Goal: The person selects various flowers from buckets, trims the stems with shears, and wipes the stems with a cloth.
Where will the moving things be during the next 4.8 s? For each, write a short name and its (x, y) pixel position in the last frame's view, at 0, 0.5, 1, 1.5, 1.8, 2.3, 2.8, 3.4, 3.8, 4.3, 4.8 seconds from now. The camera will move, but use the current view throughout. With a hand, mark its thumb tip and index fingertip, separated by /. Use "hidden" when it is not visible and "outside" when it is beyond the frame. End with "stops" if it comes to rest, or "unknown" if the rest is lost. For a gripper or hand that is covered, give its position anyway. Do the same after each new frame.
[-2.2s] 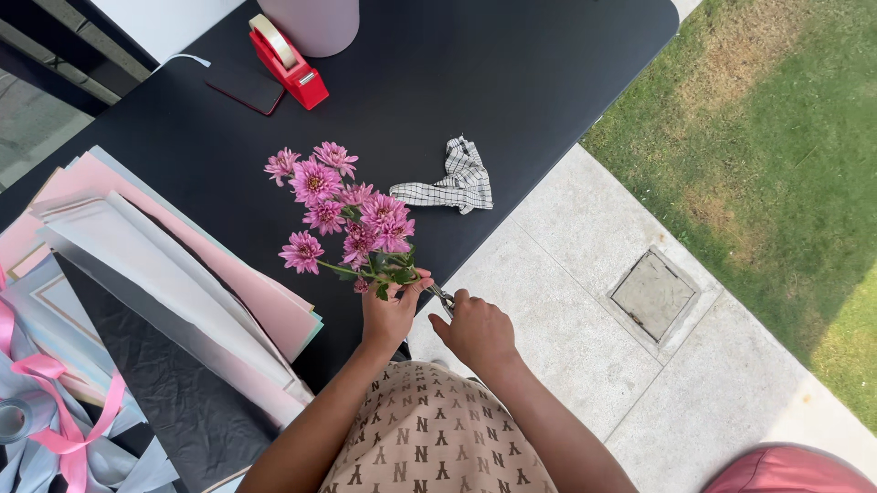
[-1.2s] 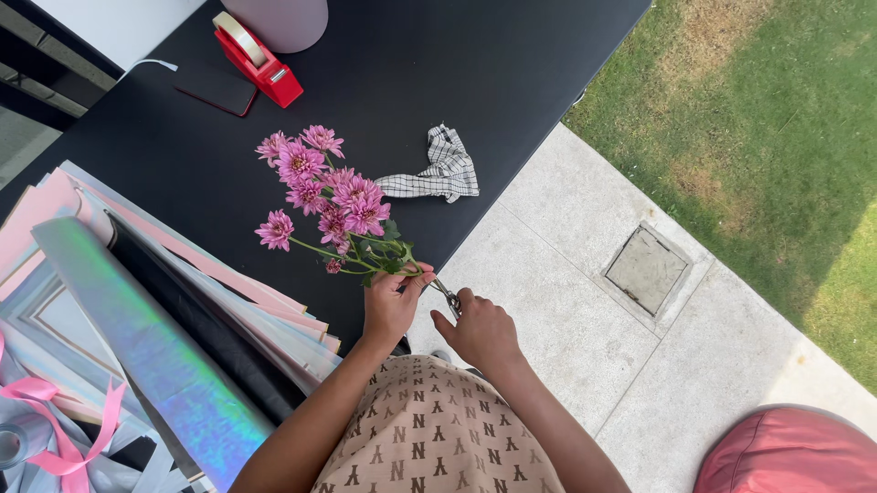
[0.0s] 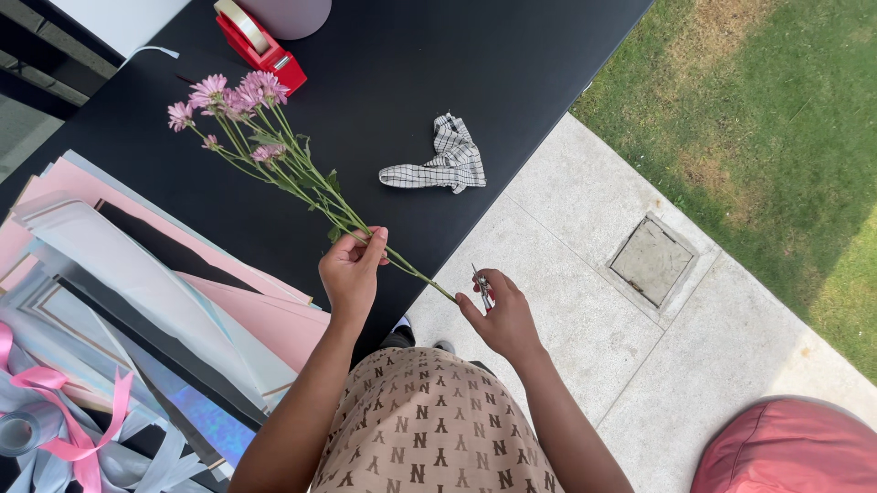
pink chrysanthemum stem: (308, 189) (340, 186) (379, 189) (389, 195) (388, 198) (396, 207) (397, 207) (403, 200) (410, 203) (405, 199) (371, 196)
red-handled pruning shears: (484, 290) (467, 298) (458, 305) (452, 312) (457, 315) (458, 315) (457, 317) (478, 317) (472, 323) (471, 320) (482, 286)
left hand: (385, 235)/(382, 233) (385, 221)/(384, 220) (411, 219)/(411, 218) (418, 226)/(419, 223) (420, 228)/(420, 225) (422, 228)/(422, 226) (421, 229)/(422, 229) (432, 233)/(431, 231) (438, 235)/(437, 232) (433, 234)/(432, 231) (409, 243)/(408, 238)
right hand: (458, 299)/(476, 284) (448, 331)/(450, 292) (441, 305)/(447, 294) (439, 302)/(442, 296) (445, 309)/(444, 299) (445, 300)/(447, 298) (448, 297)/(453, 302) (463, 301)/(470, 303) (463, 307)/(464, 308) (469, 292)/(475, 306) (457, 288)/(465, 279)

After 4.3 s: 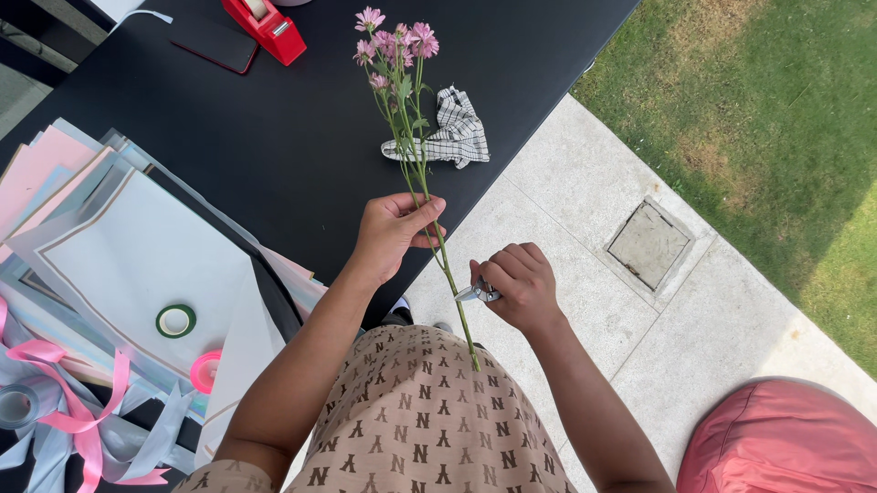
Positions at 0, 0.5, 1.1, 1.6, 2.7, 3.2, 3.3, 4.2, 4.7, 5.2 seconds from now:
pink chrysanthemum stem: (415, 167) (380, 164) (296, 194) (327, 197) (297, 214) (219, 318) (186, 360) outside outside outside
red-handled pruning shears: (481, 290) (492, 260) (464, 234) (421, 180) (367, 188) (278, 268) (256, 292) (79, 435) (77, 427) (77, 427)
grey-blue ribbon roll: (14, 407) (14, 407) (14, 407) (14, 407) (14, 407) (14, 407) (14, 407) (14, 407) (13, 414) (9, 326)
left hand: (444, 203)/(441, 202) (419, 213)/(417, 208) (359, 236)/(357, 230) (385, 233)/(385, 229) (348, 245)/(342, 242) (275, 327)/(272, 323) (240, 364)/(241, 358) outside outside outside
right hand: (480, 262)/(485, 277) (465, 262)/(472, 253) (447, 216)/(450, 241) (416, 115)/(420, 149) (341, 166)/(354, 193) (242, 258)/(263, 281) (216, 285)/(238, 302) (71, 450)/(42, 439) (45, 429)/(11, 427) (39, 333)/(20, 333)

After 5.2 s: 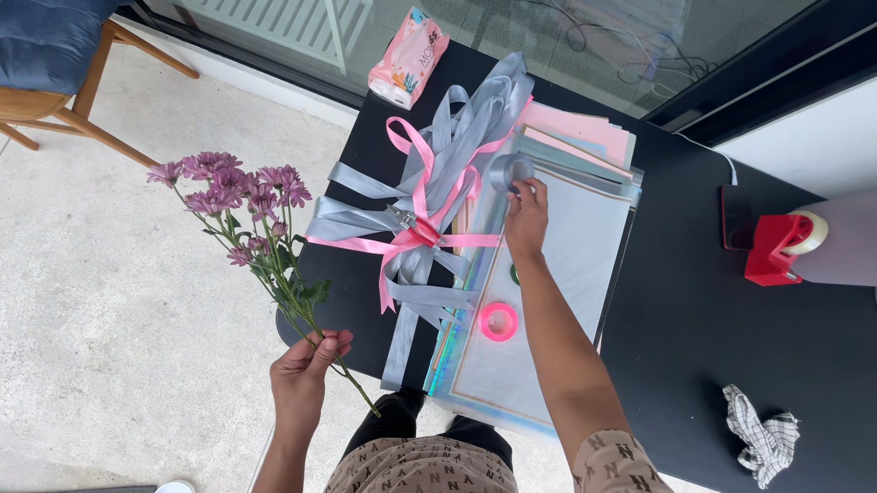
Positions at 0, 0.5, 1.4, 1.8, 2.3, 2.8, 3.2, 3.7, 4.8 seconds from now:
pink chrysanthemum stem: (281, 274) (374, 247) (786, 406) outside outside outside outside outside outside
grey-blue ribbon roll: (513, 173) (595, 229) stops
left hand: (334, 341)/(341, 338) (405, 318)/(411, 315) (738, 470)/(734, 456) outside outside outside outside outside outside
right hand: (516, 196)/(515, 184) (564, 273)/(579, 257) (706, 479)/(702, 461) outside outside outside outside outside outside

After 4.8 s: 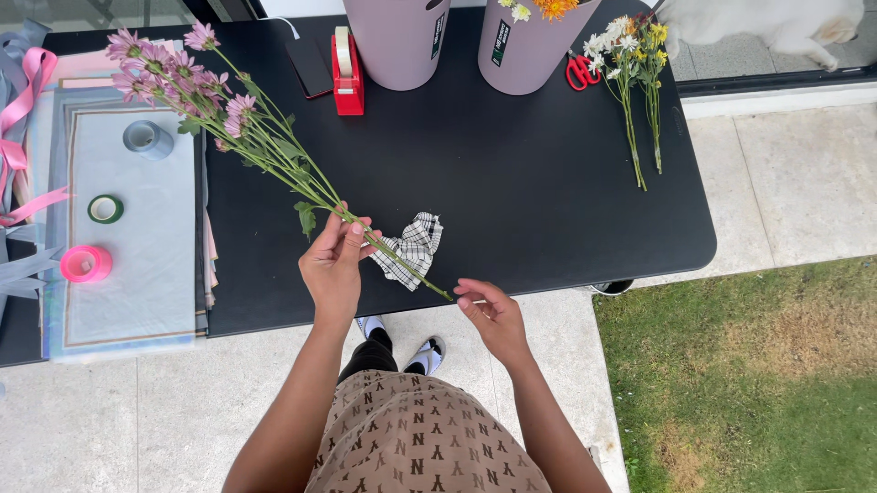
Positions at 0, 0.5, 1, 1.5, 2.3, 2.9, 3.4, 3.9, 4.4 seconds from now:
pink chrysanthemum stem: (281, 164) (285, 178) (242, 139) (208, 120) (235, 113) (225, 109) (213, 106) (191, 104) (191, 104)
black and white checkered cloth: (408, 251) (408, 251) (408, 251) (383, 244) (326, 246) (333, 225) (332, 235) (341, 221) (319, 199)
left hand: (358, 227)/(342, 202) (350, 242)/(336, 218) (293, 197)/(283, 179) (254, 169)/(248, 157) (270, 161)/(272, 145) (269, 156)/(265, 148) (275, 159)/(279, 155) (265, 153)/(263, 154) (252, 155)/(250, 159)
right hand: (458, 302)/(458, 283) (421, 305)/(421, 295) (388, 259)/(390, 255) (377, 241)/(388, 229) (314, 211)/(307, 221) (308, 206)/(322, 209) (317, 194)/(317, 213) (327, 169)/(337, 197) (293, 220)/(309, 194)

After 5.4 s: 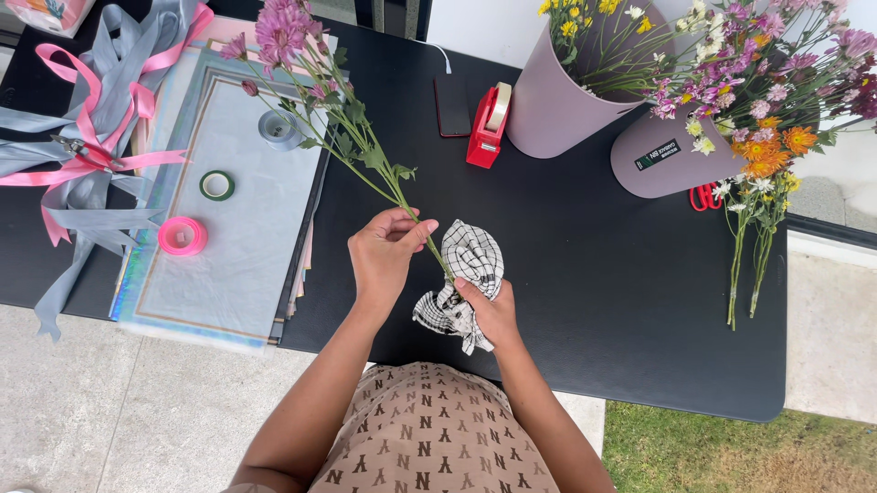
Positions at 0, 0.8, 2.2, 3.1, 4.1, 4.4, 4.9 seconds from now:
pink chrysanthemum stem: (359, 144) (340, 150) (411, 147) (413, 161) (432, 178) (439, 184) (456, 203)
black and white checkered cloth: (463, 285) (473, 283) (460, 325) (532, 306) (530, 293) (535, 303) (572, 302)
left hand: (437, 223)/(420, 214) (423, 210)/(410, 208) (440, 228)/(448, 223) (466, 221)/(460, 218) (500, 232)/(491, 232) (505, 242)/(497, 241) (504, 252)/(496, 252)
right hand: (455, 280)/(459, 265) (462, 278)/(469, 267) (485, 272)/(451, 318) (560, 272)/(549, 298) (511, 301)/(517, 291) (515, 315)/(522, 304) (562, 303)/(558, 292)

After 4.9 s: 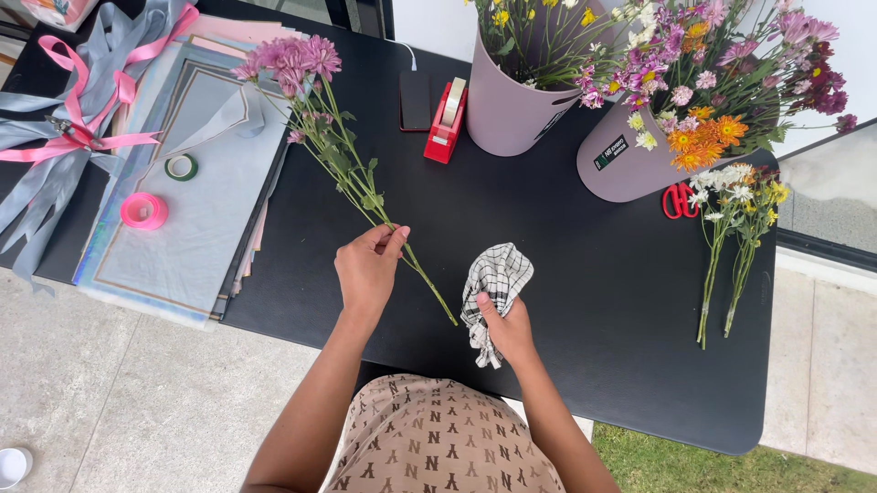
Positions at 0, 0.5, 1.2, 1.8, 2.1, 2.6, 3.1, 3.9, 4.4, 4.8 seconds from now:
pink chrysanthemum stem: (354, 178) (406, 176) (414, 162) (421, 157) (417, 155) (418, 156) (404, 154) (410, 147) (395, 147) (387, 160)
black and white checkered cloth: (493, 294) (463, 304) (473, 307) (475, 307) (484, 308) (473, 313) (471, 314) (481, 267) (466, 286) (471, 300)
left hand: (404, 231)/(400, 232) (446, 248)/(439, 248) (444, 238)/(456, 240) (447, 231)/(459, 242) (441, 224)/(454, 241) (444, 222)/(456, 236) (435, 214)/(446, 224) (438, 211)/(452, 222) (421, 213)/(437, 216) (413, 222)/(430, 222)
right hand: (478, 293)/(484, 284) (436, 297)/(450, 295) (453, 307)/(456, 299) (459, 299)/(463, 293) (484, 291)/(487, 282) (481, 288)/(464, 310) (487, 287)/(459, 299) (464, 274)/(466, 262) (443, 294)/(446, 275) (459, 286)/(458, 285)

